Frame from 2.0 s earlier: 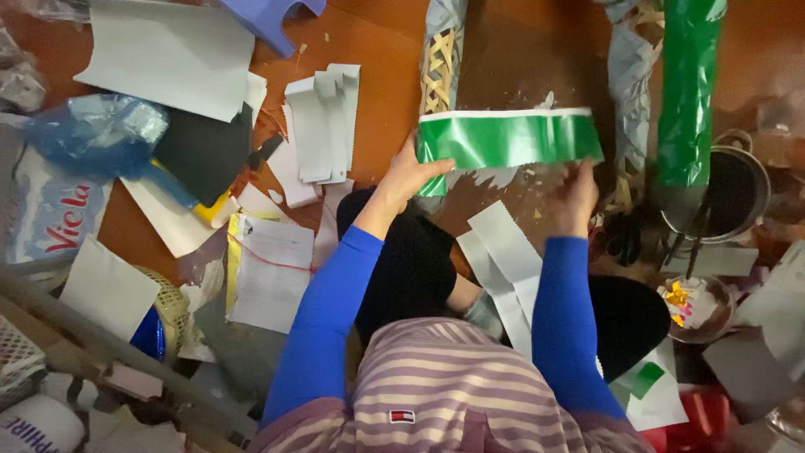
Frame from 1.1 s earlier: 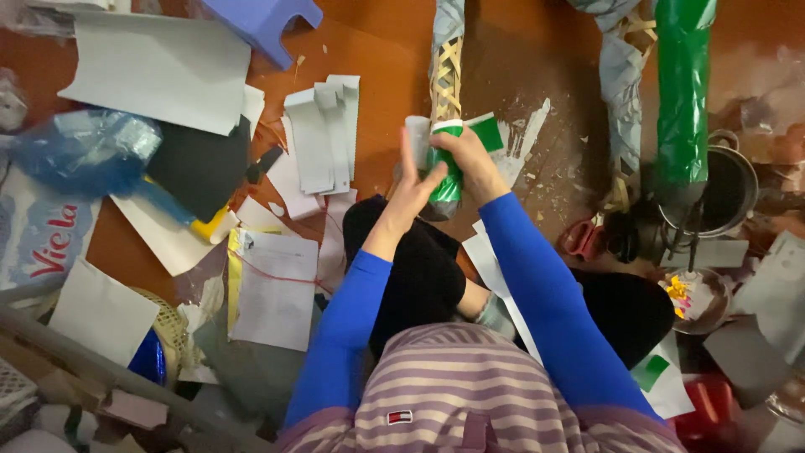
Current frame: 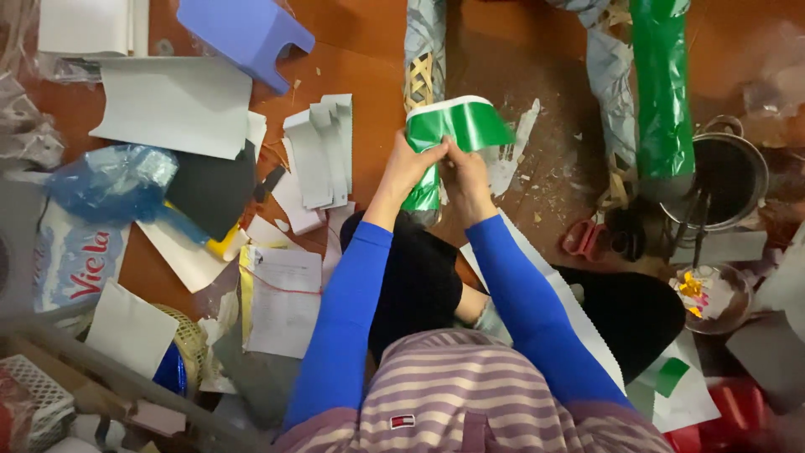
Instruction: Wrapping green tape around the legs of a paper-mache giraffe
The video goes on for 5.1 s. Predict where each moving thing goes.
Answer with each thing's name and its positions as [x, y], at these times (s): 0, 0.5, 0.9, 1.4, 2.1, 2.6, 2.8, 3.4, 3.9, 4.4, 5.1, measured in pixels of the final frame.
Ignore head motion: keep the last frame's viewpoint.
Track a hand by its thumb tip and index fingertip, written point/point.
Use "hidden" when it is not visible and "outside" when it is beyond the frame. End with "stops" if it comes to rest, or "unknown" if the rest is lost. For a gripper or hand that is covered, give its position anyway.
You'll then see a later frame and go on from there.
paper-mache giraffe figure: [425, 69] [430, 76] [430, 65] [425, 32] [426, 51] outside outside [421, 62] [421, 74] [424, 124] [426, 50]
green tape strip with white backing: [455, 125] [432, 143] [423, 136] [466, 56] [435, 111] [422, 119] [428, 127] [423, 117] stops
green tape strip with white backing: [541, 271] [541, 271] [541, 271] [541, 271] [541, 271] [541, 271] [541, 271] [541, 271] [541, 271] [541, 271] [553, 244]
left hand: [456, 146]/[419, 128] [465, 164]/[420, 123] [450, 150]/[395, 114] [466, 88]/outside [447, 123]/[407, 95] [432, 117]/[380, 98] [424, 100]/[393, 93] [418, 88]/[396, 73] [406, 99]/[400, 86] [412, 93]/[407, 80] [418, 89]/[400, 79]
right hand: [445, 132]/[446, 152] [414, 104]/[413, 125] [406, 109]/[416, 115] [447, 98]/[438, 109] [472, 117]/[459, 144] [426, 70]/[423, 94] [411, 70]/[408, 93] [417, 95]/[409, 97] [420, 97]/[441, 77] [448, 130]/[442, 124] [554, 224]/[569, 213]

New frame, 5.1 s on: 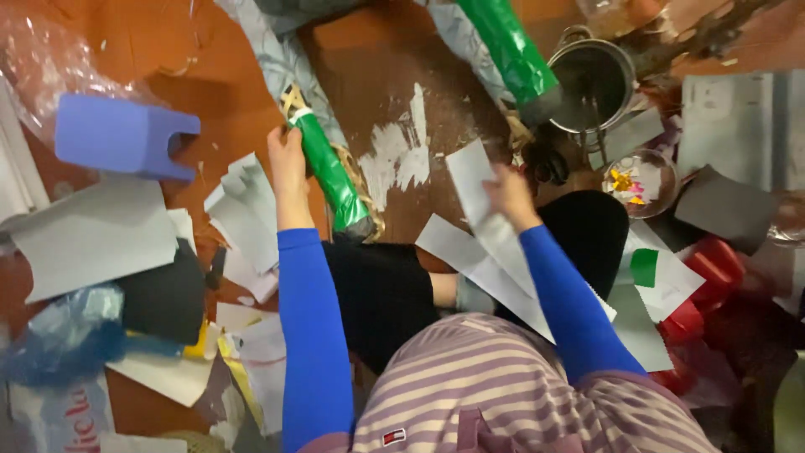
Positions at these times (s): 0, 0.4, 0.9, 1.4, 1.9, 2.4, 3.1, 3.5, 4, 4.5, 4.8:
paper-mache giraffe figure: [289, 88] outside outside outside outside outside outside outside outside outside outside
green tape strip with white backing: [317, 148] [315, 144] [333, 151] hidden hidden hidden hidden hidden hidden hidden hidden
green tape strip with white backing: [484, 201] [588, 82] [590, 194] [305, 96] [292, 83] [321, 68] [328, 63] [315, 82] [273, 107] outside [217, 13]
left hand: [299, 124]/[282, 122] [301, 118]/[287, 119] [309, 133]/[291, 136] [316, 140]/[265, 145] [321, 142]/[300, 133] [324, 146]/[303, 121] [325, 97]/[302, 106] [337, 120]/[302, 118] [326, 129]/[286, 128] [183, 28]/[159, 34] [277, 53]/[261, 43]
right hand: [483, 183]/[492, 168] [567, 95]/[578, 78] [511, 120]/[534, 102] [307, 134]/[281, 135] [357, 77]/[359, 126] [340, 103]/[356, 105] [354, 96]/[361, 106] [352, 110]/[359, 133] [290, 125]/[305, 124] [279, 143]/[278, 74] [300, 89]/[331, 106]

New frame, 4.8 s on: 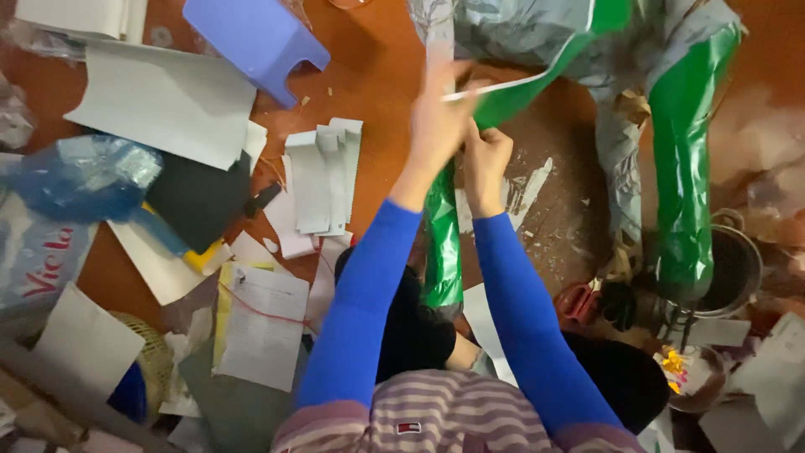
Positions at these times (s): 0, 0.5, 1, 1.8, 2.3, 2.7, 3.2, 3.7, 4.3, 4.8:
paper-mache giraffe figure: [541, 31] [551, 35] [552, 38] [572, 24] [567, 17] [570, 18] [578, 17] [578, 17] [582, 23] [568, 35]
green tape strip with white backing: [528, 86] [497, 118] [441, 134] [476, 76] [463, 124] [425, 105] [472, 18] [483, 69] [429, 75] [466, 60]
dark glue stick applicator: [687, 327] [687, 327] [687, 327] [687, 327] [687, 327] [687, 327] [687, 327] [687, 327] [687, 327] [733, 318]
left hand: [482, 85]/[471, 65] [462, 140]/[423, 116] [452, 133]/[430, 116] [444, 91]/[409, 81] [459, 120]/[424, 94] [479, 114]/[444, 90] [480, 34]/outside [474, 83]/[429, 65] [457, 67]/[397, 51] [458, 54]/[451, 23]
right hand: [466, 117]/[485, 150] [457, 140]/[458, 159] [425, 104]/[431, 112] [468, 98]/[469, 97] [484, 144]/[480, 166] [431, 76]/[434, 88] [452, 88]/[459, 101] [468, 82]/[481, 108] [429, 63]/[431, 60] [584, 154]/[586, 146]

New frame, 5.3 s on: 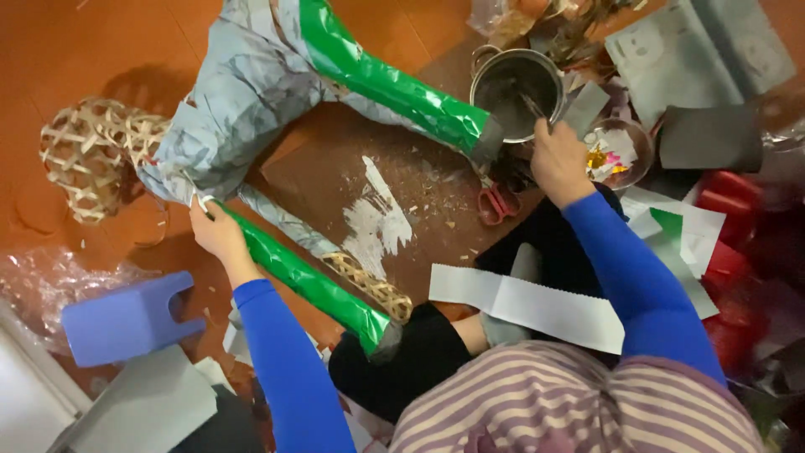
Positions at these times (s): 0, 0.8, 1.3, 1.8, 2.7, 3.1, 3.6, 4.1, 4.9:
paper-mache giraffe figure: [252, 88] [226, 116] [215, 120] [213, 126] [227, 139] [232, 139] [218, 125] [231, 115] [212, 129]
green tape strip with white backing: [216, 211] [198, 230] [197, 235] [194, 239] [198, 234] [203, 250] [198, 227] [210, 226] [190, 246]
dark glue stick applicator: [533, 108] [327, 224] [206, 261] [201, 236] [535, 146] [568, 166] stops
left hand: [206, 202]/[191, 193] [172, 237]/[155, 229] [161, 247]/[160, 230] [167, 252]/[158, 236] [150, 249]/[168, 212] [138, 277]/[159, 229] [151, 267]/[150, 236] [214, 235]/[189, 242] [192, 255]/[175, 250]
right hand: [541, 145]/[543, 127] [346, 219]/[334, 203] [268, 243]/[251, 244] [266, 226]/[249, 222] [539, 194]/[546, 168] [291, 279]/[302, 265] [195, 229]/[213, 221] [221, 209]/[232, 210] [193, 230]/[182, 217]

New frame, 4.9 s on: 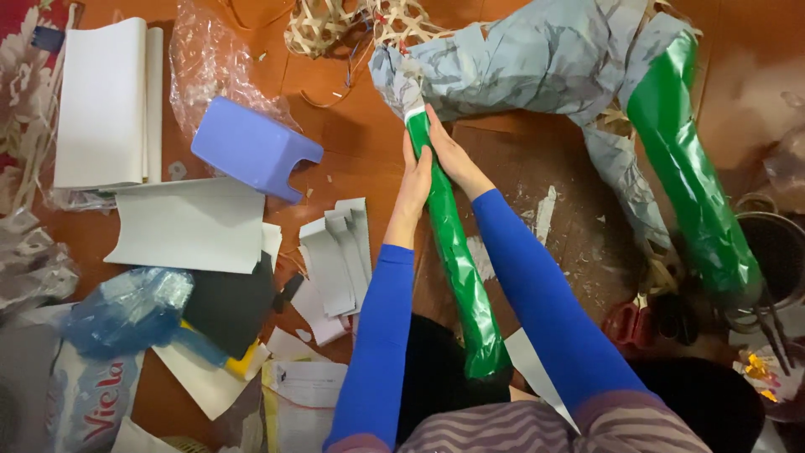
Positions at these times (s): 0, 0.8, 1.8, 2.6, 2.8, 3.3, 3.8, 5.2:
paper-mache giraffe figure: [535, 65] [512, 83] [362, 114] [435, 122] [440, 129] [401, 170] [535, 178] [529, 279]
left hand: [427, 142]/[405, 125] [444, 252]/[435, 245] [532, 340]/[467, 238] [538, 274]/[515, 250] [537, 274]/[511, 246] [521, 317]/[515, 307] [499, 326]/[517, 316] [521, 323]/[520, 327]
right hand: [433, 123]/[425, 104] [452, 251]/[452, 218] [514, 322]/[526, 267] [541, 343]/[540, 328] [547, 352]/[545, 336] [622, 400]/[622, 377] outside outside

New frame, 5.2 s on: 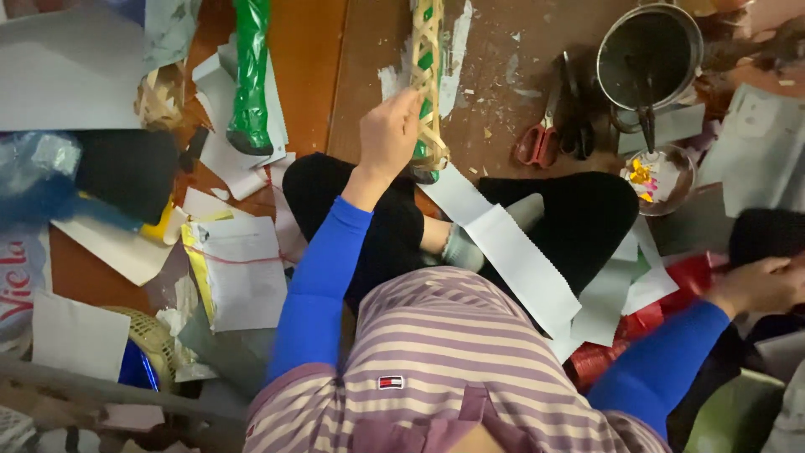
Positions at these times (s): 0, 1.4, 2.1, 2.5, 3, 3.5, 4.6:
paper-mache giraffe figure: [425, 57] [438, 67] stops
red-handled scissors: [543, 130] [546, 134] [457, 206] [563, 105] [582, 106] stops
dark grey paper square: [767, 239] [507, 86] [507, 86] [507, 86] [504, 82] [466, 135] [460, 191]
left hand: [416, 102]/[416, 108] [394, 131]/[381, 101] [380, 153]/[381, 156] [312, 226]/[308, 216] [332, 194]/[308, 178] [446, 169]/[435, 144] [406, 171]/[404, 162]
right hand: [794, 260]/[789, 267] [528, 157]/[547, 135] [442, 203]/[450, 189] [560, 123]/[571, 101] [474, 128]/[480, 122] [449, 167]/[464, 165] [761, 270]/[803, 238]

